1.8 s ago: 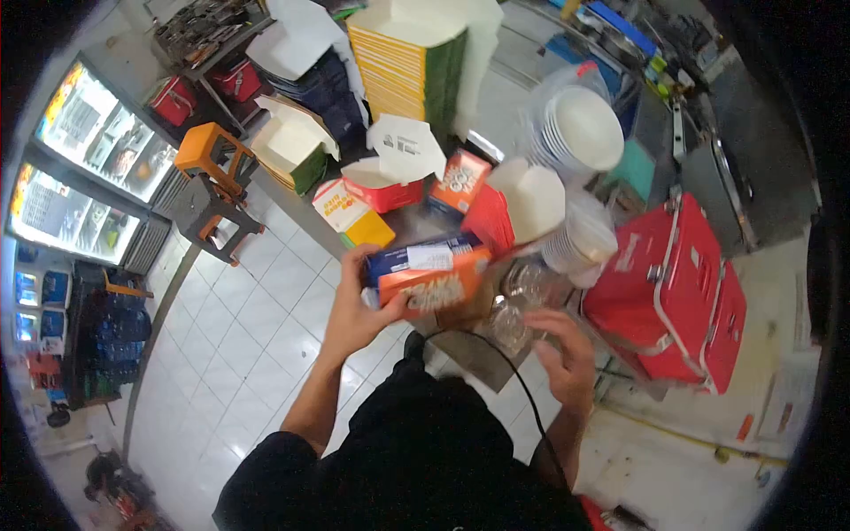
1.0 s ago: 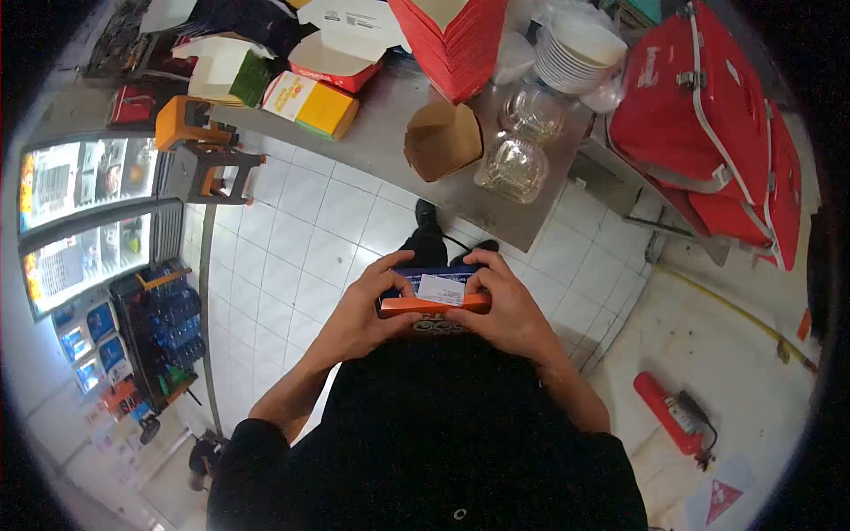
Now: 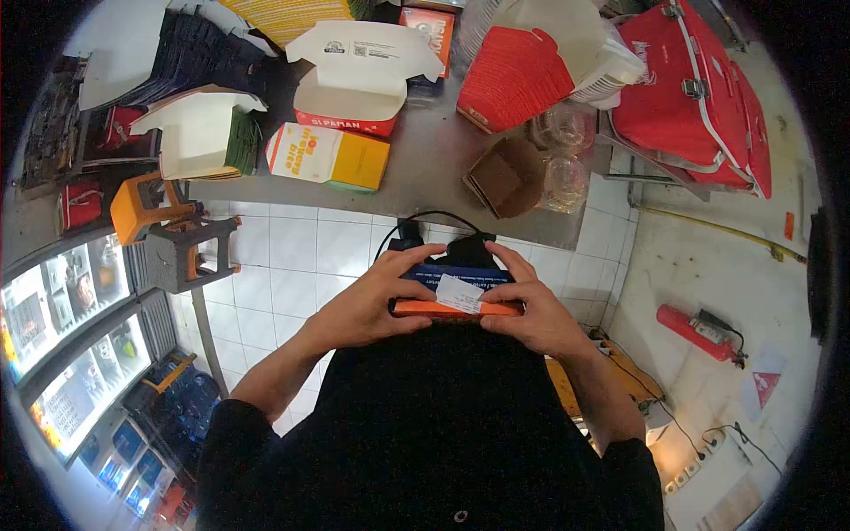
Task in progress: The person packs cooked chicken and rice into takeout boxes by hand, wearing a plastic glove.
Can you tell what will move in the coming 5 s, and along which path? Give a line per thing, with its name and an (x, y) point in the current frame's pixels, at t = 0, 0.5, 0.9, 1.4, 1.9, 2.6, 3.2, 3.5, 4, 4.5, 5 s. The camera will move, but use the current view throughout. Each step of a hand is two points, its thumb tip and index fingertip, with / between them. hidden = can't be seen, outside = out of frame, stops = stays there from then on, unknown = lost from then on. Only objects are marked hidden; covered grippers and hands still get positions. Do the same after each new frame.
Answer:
orange and blue Mang Katsu box: (454, 293) (446, 281) (442, 274) (441, 268) (465, 238) (424, 199) (343, 71) (358, 68) (358, 68) (358, 68) (369, 62)
orange and blue Mang Katsu box: (426, 45) (426, 45) (426, 45) (426, 45) (428, 37) outside (277, 181) (392, 240) (410, 230) (436, 241) (447, 186)
left hand: (424, 326)/(435, 304) (416, 311)/(435, 289) (420, 308)/(452, 271) (422, 155)/(416, 133) (454, 52)/(414, 10) outside (256, 195)/(233, 146) (382, 268)/(365, 195) (384, 255)/(385, 202) (381, 224)/(390, 186) (349, 91)/(350, 62)
right hand: (485, 326)/(477, 304) (483, 324)/(466, 286) (467, 308)/(464, 285) (480, 334)/(473, 326) (536, 324)/(529, 299) (449, 193)/(466, 179) (331, 133)/(320, 37) (388, 255)/(414, 157) (404, 258)/(456, 166) (469, 218)/(492, 173) (520, 186)/(505, 168)

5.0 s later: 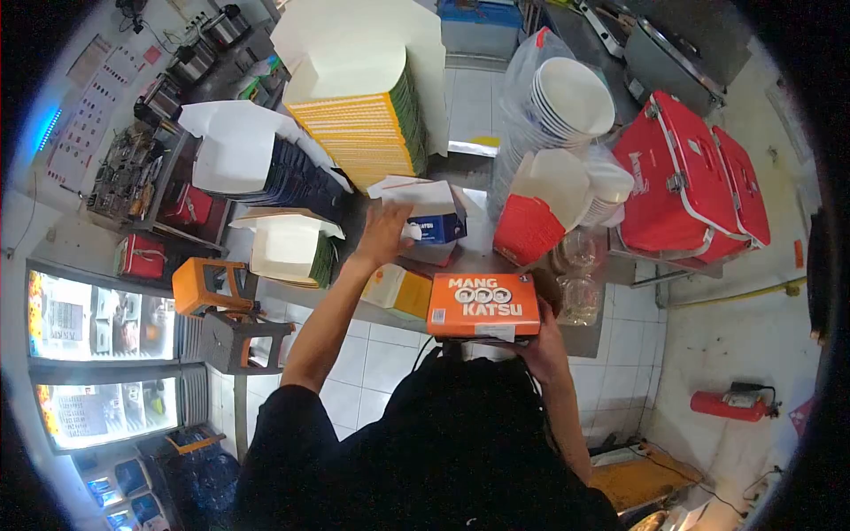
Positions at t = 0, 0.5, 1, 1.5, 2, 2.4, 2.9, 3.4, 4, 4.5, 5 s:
orange and blue Mang Katsu box: (428, 214) (373, 219) hidden hidden hidden hidden hidden hidden hidden hidden hidden
orange and blue Mang Katsu box: (483, 309) (430, 202) (436, 223) (436, 223) hidden hidden hidden hidden hidden hidden hidden
red cooler lid: (742, 185) (742, 185) (742, 185) (742, 185) (756, 177) (727, 142) (733, 148) (733, 148) (732, 145) (717, 143) (758, 156)
paper-wrapped rice ball: hidden hidden hidden hidden hidden hidden hidden hidden (710, 198) (711, 205) (775, 203)
left hand: (413, 235)/(414, 212) (378, 257)/(384, 238) (660, 330)/(675, 311) (767, 293)/(775, 272) (763, 227)/(762, 192) (755, 192)/(748, 177) (766, 213)/(765, 203) (770, 212)/(770, 203) (762, 188)/(750, 174) (747, 202)/(732, 173) (777, 203)/(787, 180)
right hand: (534, 305)/(525, 293) (478, 227)/(471, 218) (660, 337)/(654, 329) (776, 281)/(772, 276) (790, 217)/(790, 215) (722, 191)/(716, 188) (712, 220)/(702, 206) (707, 216)/(694, 217) (714, 201)/(704, 198) (710, 197)/(701, 196) (785, 217)/(776, 202)

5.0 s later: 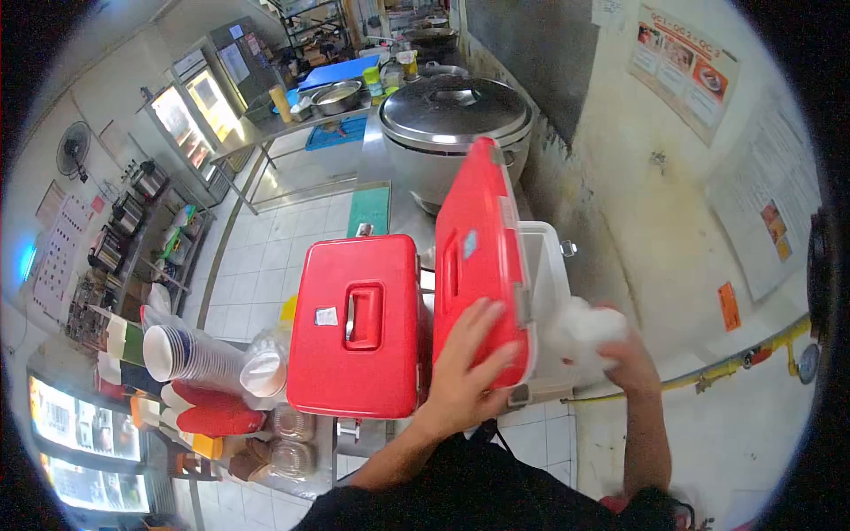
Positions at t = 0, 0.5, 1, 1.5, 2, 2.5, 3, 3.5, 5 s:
red cooler lid: (481, 265) (501, 295) (518, 321) (477, 306) (389, 311) (389, 311) (389, 311) (389, 283) (480, 265)
paper-wrapped rice ball: (568, 327) outside outside outside (493, 483) (438, 447) (411, 483) (410, 429) (447, 432)
paper-wrapped rice ball: (602, 335) outside outside outside (543, 516) (421, 493) (408, 521) (375, 455) (402, 432)
paper-wrapped rice ball: hidden hidden hidden hidden hidden hidden hidden (480, 310) (619, 432)
left hand: (503, 366)/(498, 320) outside (605, 407)/(627, 383) (553, 356)/(567, 341) (385, 435)/(366, 394) (374, 506)/(388, 425) outside/(361, 465) (319, 457)/(365, 392) (370, 394)/(448, 359)
right hand: (593, 353)/(588, 313) outside outside outside outside/(551, 465) (489, 301)/(492, 299) (530, 326)/(519, 314) (473, 305)/(470, 300) (610, 457)/(629, 416)

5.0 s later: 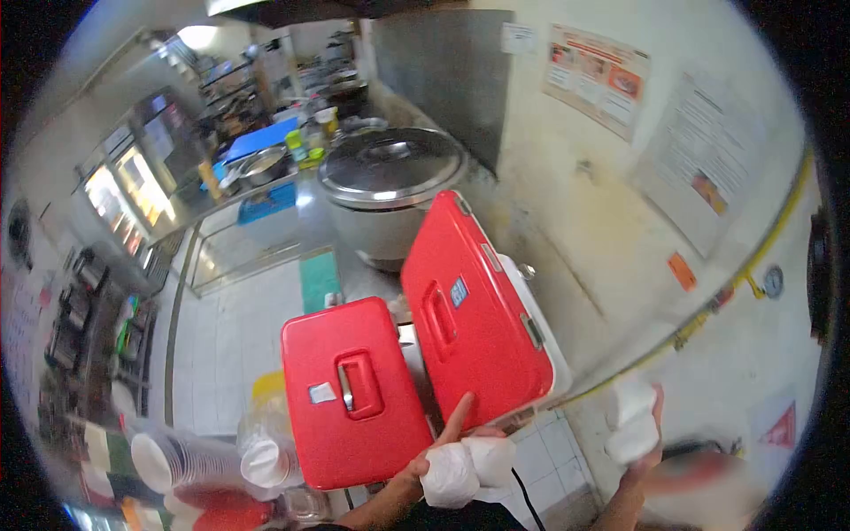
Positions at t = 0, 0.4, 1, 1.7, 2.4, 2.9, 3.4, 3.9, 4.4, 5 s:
paper-wrapped rice ball: (490, 459) outside hidden hidden hidden hidden hidden hidden hidden hidden
paper-wrapped rice ball: (449, 475) outside hidden hidden hidden hidden hidden hidden hidden hidden
paper-wrapped rice ball: (632, 401) outside hidden hidden hidden hidden hidden hidden hidden hidden
paper-wrapped rice ball: (634, 437) outside hidden hidden hidden hidden hidden hidden hidden hidden
left hand: (408, 452)/(464, 399) outside unknown
right hand: (629, 426)/(630, 389) outside unknown

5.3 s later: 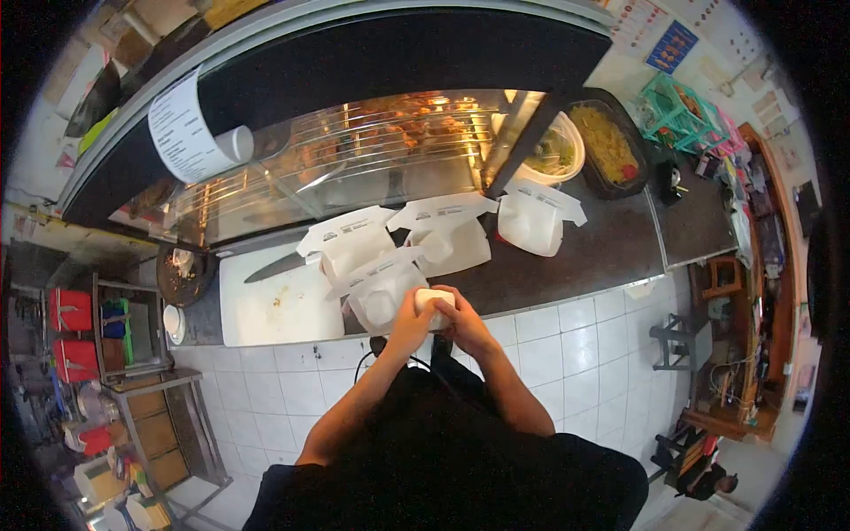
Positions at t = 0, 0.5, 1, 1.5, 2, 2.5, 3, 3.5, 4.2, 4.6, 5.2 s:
paper-wrapped rice ball: (434, 307) (523, 277) (500, 336) (552, 311) (387, 280) (371, 330) (421, 309) (473, 286) stops
paper-wrapped rice ball: (377, 307) (377, 307) (424, 322) (521, 279) hidden hidden hidden hidden hidden hidden hidden
red and white takeout box: (382, 295) (384, 293) (444, 312) (536, 265) stops
red and white takeout box: (352, 247) (352, 247) (352, 247) (352, 247) (358, 263) (378, 307) (399, 332) (465, 281) stops
clear plastic glove: (183, 263) (183, 263) (183, 263) (183, 263) (183, 263) (183, 263) (183, 263) (183, 263) (184, 251) (170, 252) (239, 301)
left hand: (425, 300)/(421, 293) (355, 317)/(353, 309) (401, 325)/(404, 312) (438, 286)/(433, 280) (331, 291)/(328, 284) (346, 334)/(340, 320) (358, 339)/(362, 318) (259, 288)/(258, 290) (180, 252)/(173, 255) (167, 255)/(169, 257) (239, 323)/(237, 319)
right hand: (445, 297)/(434, 290) (519, 264)/(537, 243) (504, 318)/(500, 317) (565, 298)/(556, 296) (375, 286)/(381, 265) (366, 330)/(367, 308) (386, 341)/(389, 323) (474, 298)/(485, 273) (364, 301)/(361, 281) (265, 320)/(261, 309) (257, 325)/(250, 319)

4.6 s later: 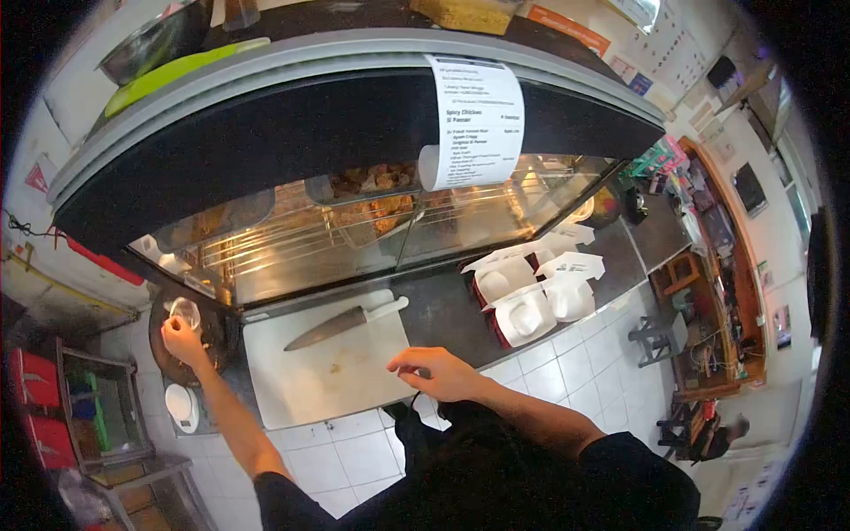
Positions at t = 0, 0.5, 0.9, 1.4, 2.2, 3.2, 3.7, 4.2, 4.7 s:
clear plastic glove: (185, 315) (383, 359) (442, 341) (470, 354) hidden hidden hidden hidden hidden
sliding glass door: (286, 250) (286, 250) (286, 250) (286, 250) (375, 225) (414, 229) stops
fried chicken piece: hidden hidden hidden hidden hidden (285, 215) (324, 285) (517, 264) (389, 320)
left hand: (181, 318)/(183, 322) (394, 385)/(392, 381) (473, 389)/(475, 385) (457, 385)/(450, 376) (383, 316)/(370, 284) (299, 517)/(295, 512) (304, 503)/(301, 497) (308, 508)/(306, 501) (332, 522)/(331, 518)
right hand: (407, 377)/(393, 367) (401, 385)/(384, 381) (472, 341)/(428, 356) (472, 346)/(463, 317) (436, 372)/(426, 335) (311, 208)/(301, 202) (349, 282)/(338, 272) (518, 262)/(521, 262) (314, 309)/(305, 284)

